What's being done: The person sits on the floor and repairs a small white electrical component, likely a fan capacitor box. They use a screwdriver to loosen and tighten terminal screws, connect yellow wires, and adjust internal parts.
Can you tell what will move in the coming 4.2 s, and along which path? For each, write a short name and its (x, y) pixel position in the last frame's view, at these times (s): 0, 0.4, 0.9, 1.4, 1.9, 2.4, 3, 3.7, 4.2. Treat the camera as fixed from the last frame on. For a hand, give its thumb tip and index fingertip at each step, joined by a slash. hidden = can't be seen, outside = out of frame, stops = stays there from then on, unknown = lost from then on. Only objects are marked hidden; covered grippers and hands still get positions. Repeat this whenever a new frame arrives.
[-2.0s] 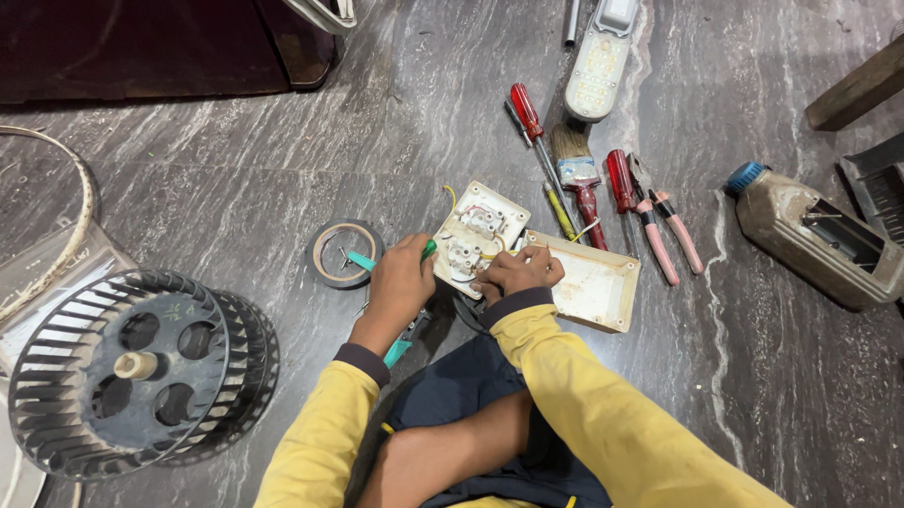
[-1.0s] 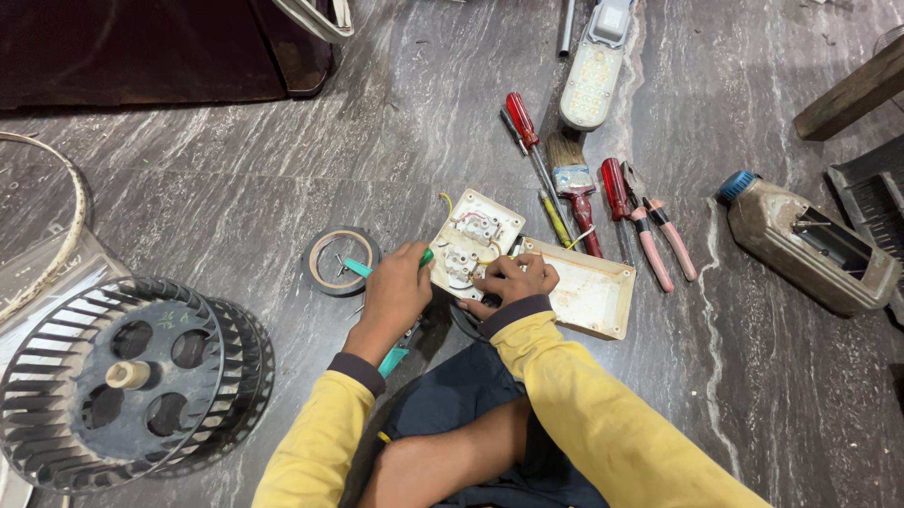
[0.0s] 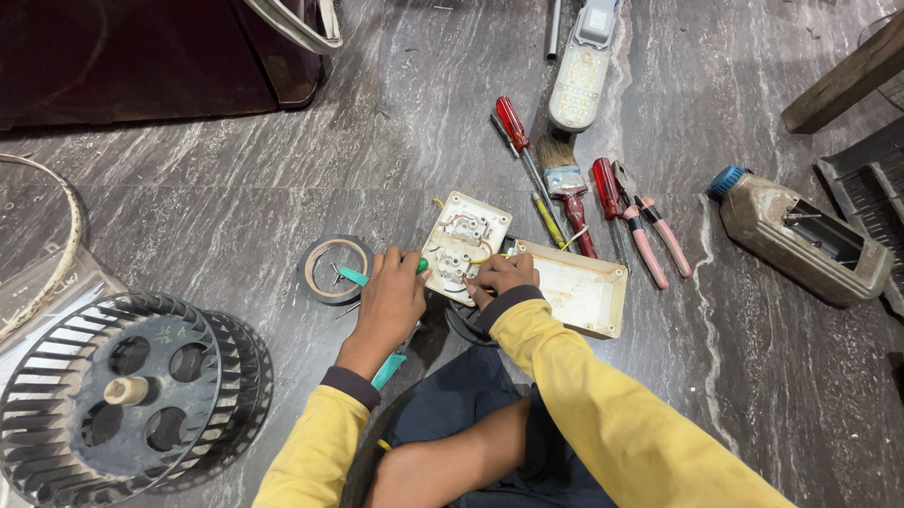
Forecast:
small green-handled screwdriver: (421, 265) (420, 238) (443, 234) (441, 237) (413, 215) (441, 275) (440, 264) hidden hidden
left hand: (427, 274)/(419, 259) (425, 248)/(425, 222) (422, 256)/(455, 205) (421, 262)/(455, 212) (415, 245)/(447, 211) (454, 294)/(452, 290) (452, 285)/(450, 275) (451, 288)/(443, 283) (448, 288)/(440, 282)

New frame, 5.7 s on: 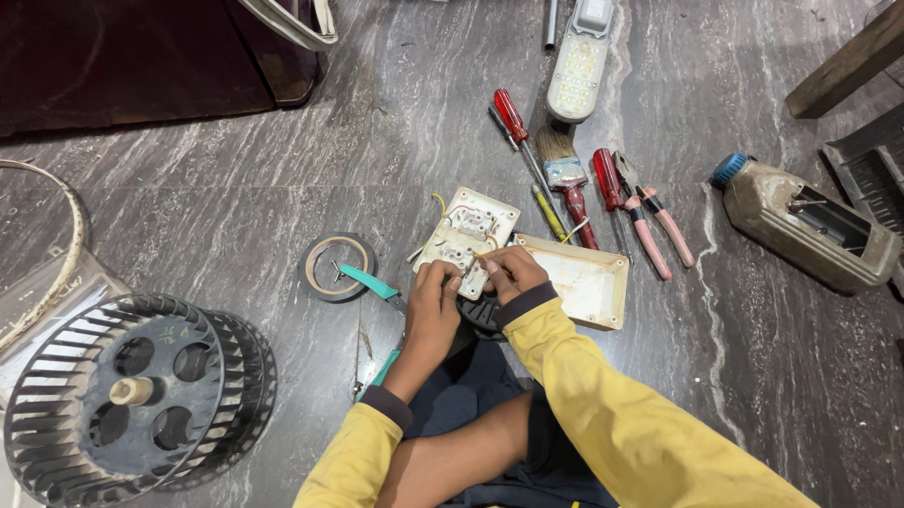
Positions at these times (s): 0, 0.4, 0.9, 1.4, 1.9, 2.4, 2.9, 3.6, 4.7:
small green-handled screwdriver: hidden hidden (452, 265) (442, 243) (441, 237) (444, 240) (448, 256) (450, 268) hidden
left hand: (456, 278)/(454, 276) (468, 279)/(468, 274) (463, 271)/(462, 243) (451, 259)/(467, 245) (450, 256)/(464, 243) (447, 259)/(460, 248) (456, 255)/(454, 248) (466, 285)/(471, 255) (456, 287)/(458, 246)
right hand: (491, 265)/(483, 264) (489, 260)/(485, 257) (478, 269)/(486, 254) (472, 270)/(480, 255) (477, 256)/(474, 262) (473, 260)/(469, 265) stops

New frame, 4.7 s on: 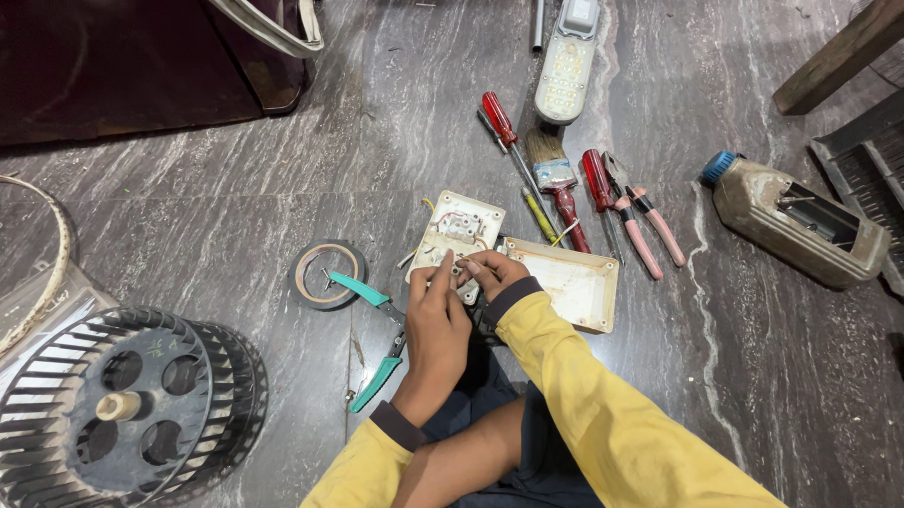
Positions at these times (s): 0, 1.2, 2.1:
left hand: (450, 291)/(451, 249) (462, 298)/(462, 261) (445, 272)/(459, 252)

